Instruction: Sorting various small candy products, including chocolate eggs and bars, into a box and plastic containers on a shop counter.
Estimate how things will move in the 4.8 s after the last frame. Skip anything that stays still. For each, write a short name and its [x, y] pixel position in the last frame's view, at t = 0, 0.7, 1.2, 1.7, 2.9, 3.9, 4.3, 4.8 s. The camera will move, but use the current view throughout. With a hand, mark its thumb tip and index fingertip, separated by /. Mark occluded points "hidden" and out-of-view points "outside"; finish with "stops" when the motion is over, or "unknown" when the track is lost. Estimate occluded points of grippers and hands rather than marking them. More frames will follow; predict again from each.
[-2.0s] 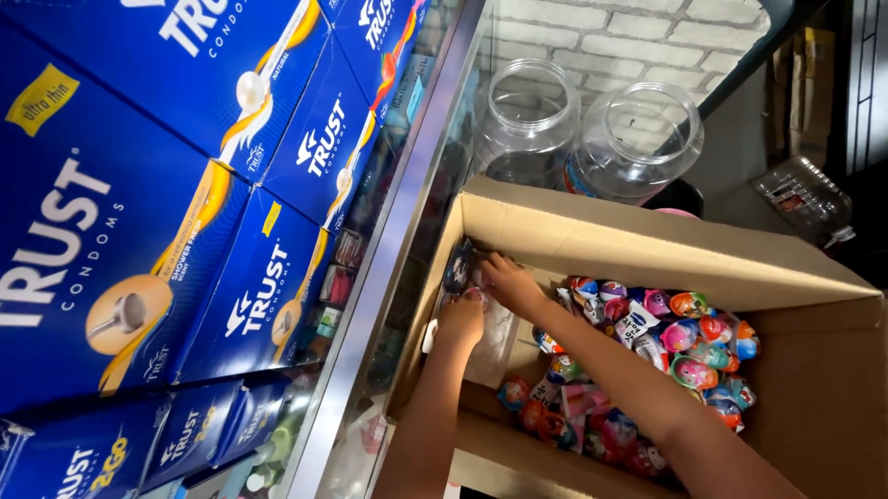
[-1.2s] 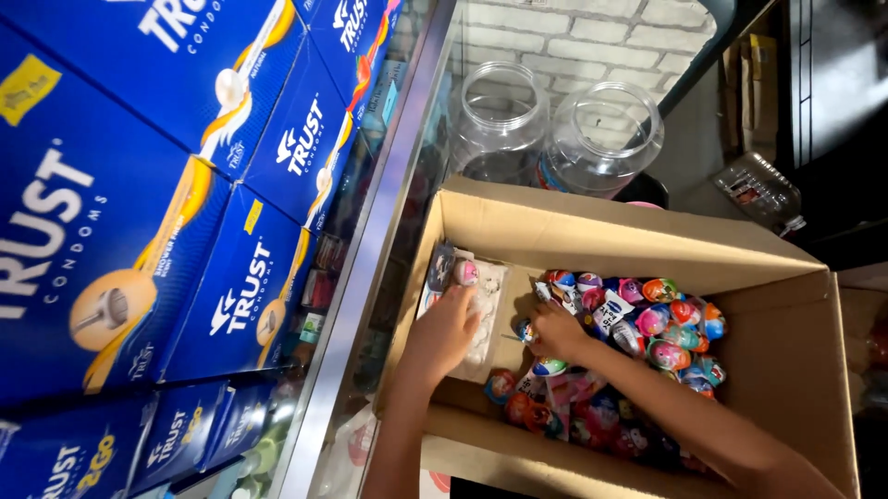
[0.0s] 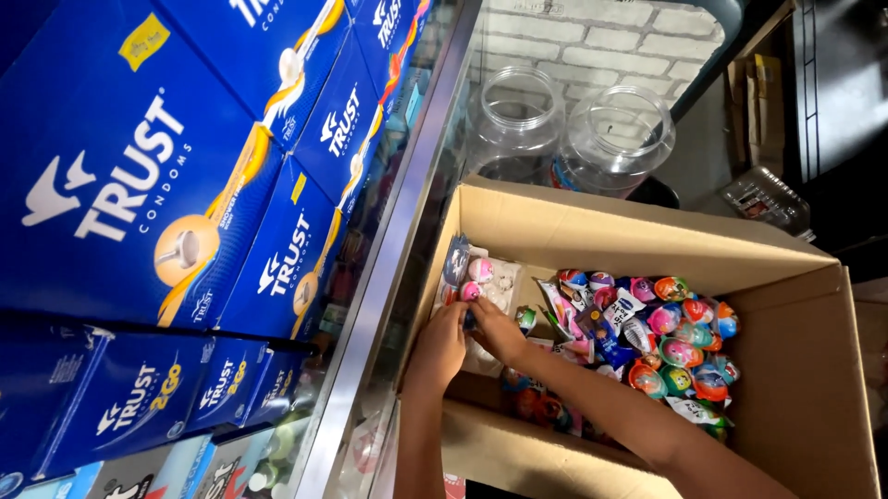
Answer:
green and white chocolate egg: [524, 319] [517, 327] [546, 342] [638, 361] [626, 331] [586, 367] [586, 365] [580, 352]
left hand: [458, 321]/[464, 305] [454, 322]/[459, 307] [465, 321]/[463, 305] [611, 372]/[603, 329] [589, 352]/[570, 313] [579, 384]/[562, 349] [560, 379]/[571, 343] [562, 366]/[555, 331]
right hand: [471, 336]/[463, 305] [510, 325]/[520, 298] [544, 358]/[532, 329] [614, 330]/[585, 329] [632, 380]/[618, 341] [585, 311]/[583, 306] [614, 366]/[588, 338] [586, 347]/[588, 353]

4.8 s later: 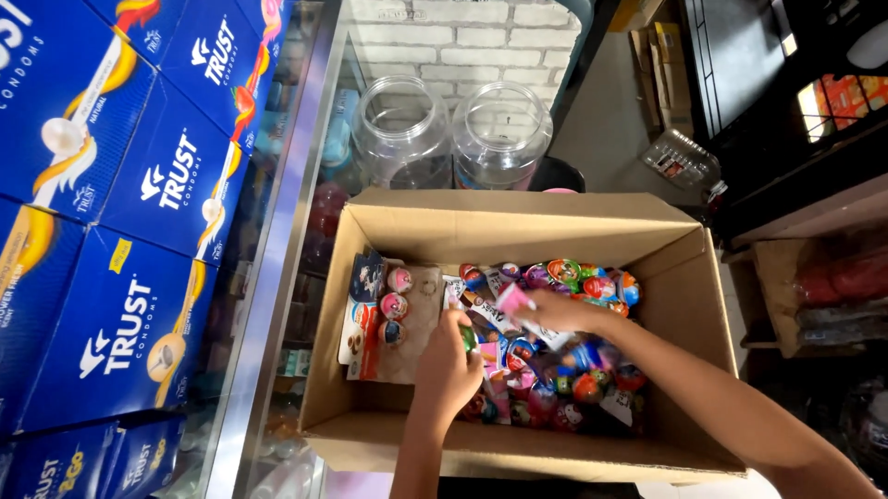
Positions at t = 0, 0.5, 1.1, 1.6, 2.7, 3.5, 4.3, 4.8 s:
green and white chocolate egg: [468, 340] [455, 348] [458, 342] [464, 311] [470, 325] [503, 212] hidden hidden
pink and white cone candy packet: [524, 310] [479, 328] [486, 318] [509, 299] [436, 327] [432, 318] [427, 308] [417, 136]
left hand: [478, 352]/[465, 321] [486, 348]/[459, 335] [489, 343]/[456, 325] [477, 327]/[449, 301] [485, 344]/[446, 305] [453, 323]/[420, 291] [435, 320]/[403, 298] [439, 319]/[392, 294]
right hand: [514, 328]/[521, 333] [484, 305]/[469, 309] [485, 324]/[482, 326] [502, 291]/[494, 305] [473, 338]/[465, 328] [499, 235]/[505, 198] [446, 285]/[429, 260] [432, 143]/[431, 143]

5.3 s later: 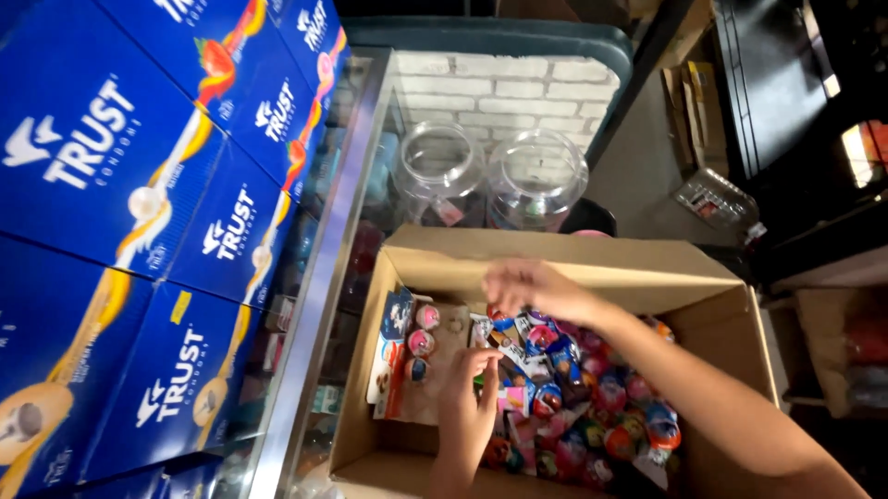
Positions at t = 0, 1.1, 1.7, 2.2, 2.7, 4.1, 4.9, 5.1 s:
white and brown cone candy packet: [480, 333] [496, 349] [494, 338] [492, 310] [438, 189] hidden hidden hidden
blue and white chocolate egg: hidden hidden [535, 357] [559, 355] [548, 174] [523, 196] stops
blue chocolate bar: hidden hidden hidden hidden hidden [561, 381] [562, 352] [562, 345]
left hand: [494, 361]/[495, 354] [503, 366]/[494, 345] [489, 318]/[479, 311] [459, 311]/[454, 302] [440, 209]/[431, 206] [519, 329]/[507, 318] [493, 325]/[485, 310] [491, 321]/[480, 304]
right hand: [507, 293]/[491, 285] [508, 385]/[501, 369] [523, 370]/[521, 362] [539, 334]/[542, 335] [529, 179]/[555, 158] [542, 292]/[544, 290] [528, 411]/[511, 365] [536, 396]/[519, 355]

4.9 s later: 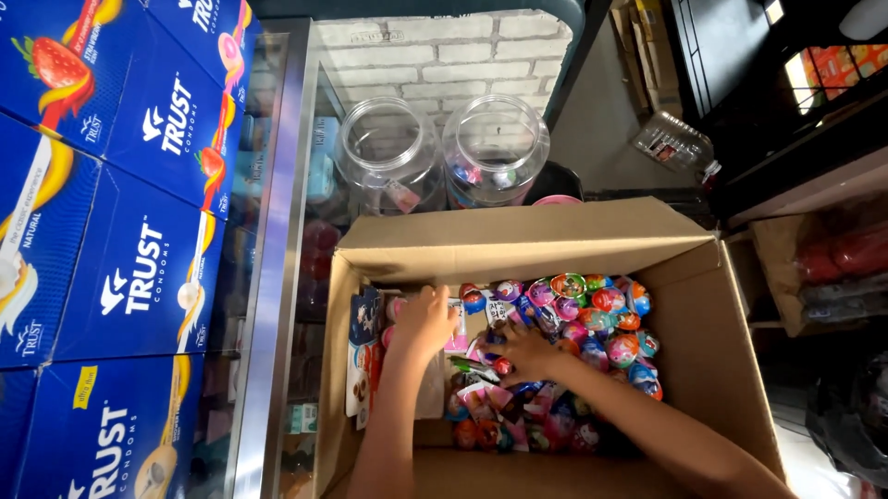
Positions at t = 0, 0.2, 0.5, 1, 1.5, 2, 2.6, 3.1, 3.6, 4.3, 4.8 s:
red and blue chocolate egg: [502, 366] [504, 350] [500, 321] [456, 198] [449, 179] stops
blue chocolate bar: [526, 327] [525, 320] [524, 309] [521, 301] [499, 239] [384, 141] hidden hidden hidden hidden hidden
blue chocolate bar: hidden hidden [533, 396] [533, 396] [533, 396] [533, 396] [533, 396] [486, 395] [447, 393] [435, 392] [400, 388]
pink and white cone candy packet: hidden hidden hidden hidden hidden hidden [537, 386] hidden hidden [510, 371] [523, 279]
left hand: [455, 310]/[444, 296] [450, 308]/[438, 292] [505, 351]/[487, 303] [471, 209]/[445, 187] [456, 189]/[430, 175] [403, 391]/[389, 372] [502, 413]/[489, 389] [478, 402]/[463, 374] [455, 398]/[437, 380] [444, 397]/[423, 378] [415, 400]/[388, 384]
right hand: [504, 386]/[482, 344] [509, 371]/[488, 333] [487, 318]/[485, 296] [522, 277]/[496, 268] [507, 241]/[517, 206] [412, 169]/[414, 142] [530, 351]/[519, 338] [507, 394]/[496, 384] [483, 364]/[475, 362] [512, 389]/[500, 365] [545, 289]/[536, 273]

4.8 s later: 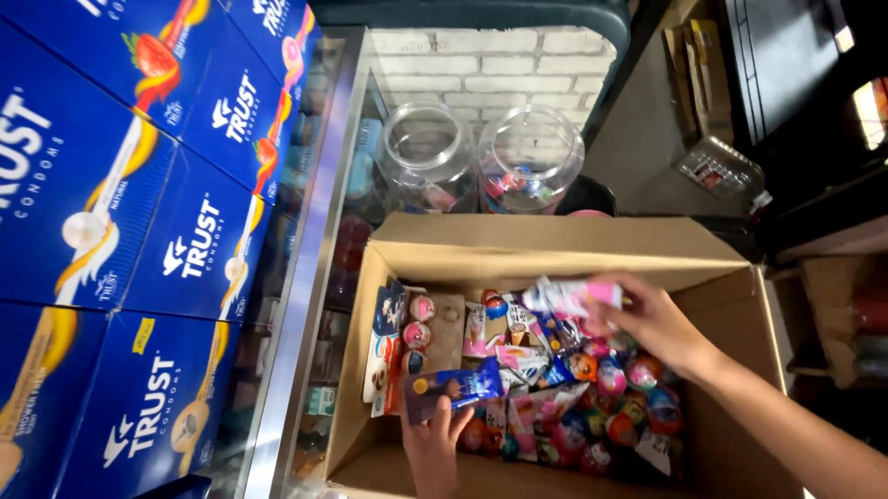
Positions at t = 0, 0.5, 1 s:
blue chocolate bar: [454, 390] [441, 354] [444, 299]
pink and white cone candy packet: [572, 295] [418, 134] [418, 134]
left hand: [444, 401]/[418, 381] [441, 377]/[419, 362] [441, 367]/[442, 347]
right hand: [593, 309]/[584, 291] [470, 164]/[462, 144] [475, 301]/[466, 296]

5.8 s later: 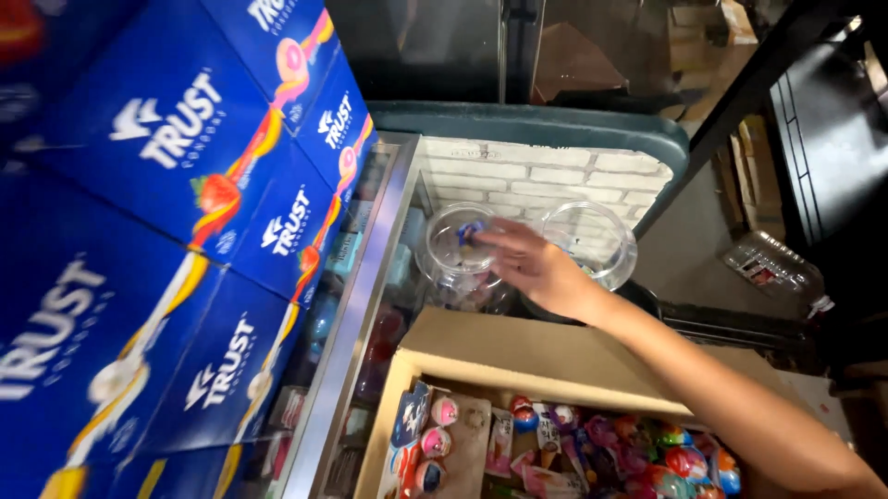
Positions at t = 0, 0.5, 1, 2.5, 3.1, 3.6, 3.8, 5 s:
purple chocolate egg: [565, 414] [565, 414] [565, 414] [529, 449] [595, 357] [575, 299] hidden hidden
red, blue and white chocolate egg: [523, 413] [523, 413] [523, 413] [503, 467] outside [553, 496] [588, 445] hidden
right hand: [499, 270]/[479, 243] [583, 477]/[569, 469] outside/[539, 464] [517, 459]/[512, 431] [591, 367]/[583, 337] [595, 358]/[574, 345] [594, 433]/[575, 415] outside/[600, 481]

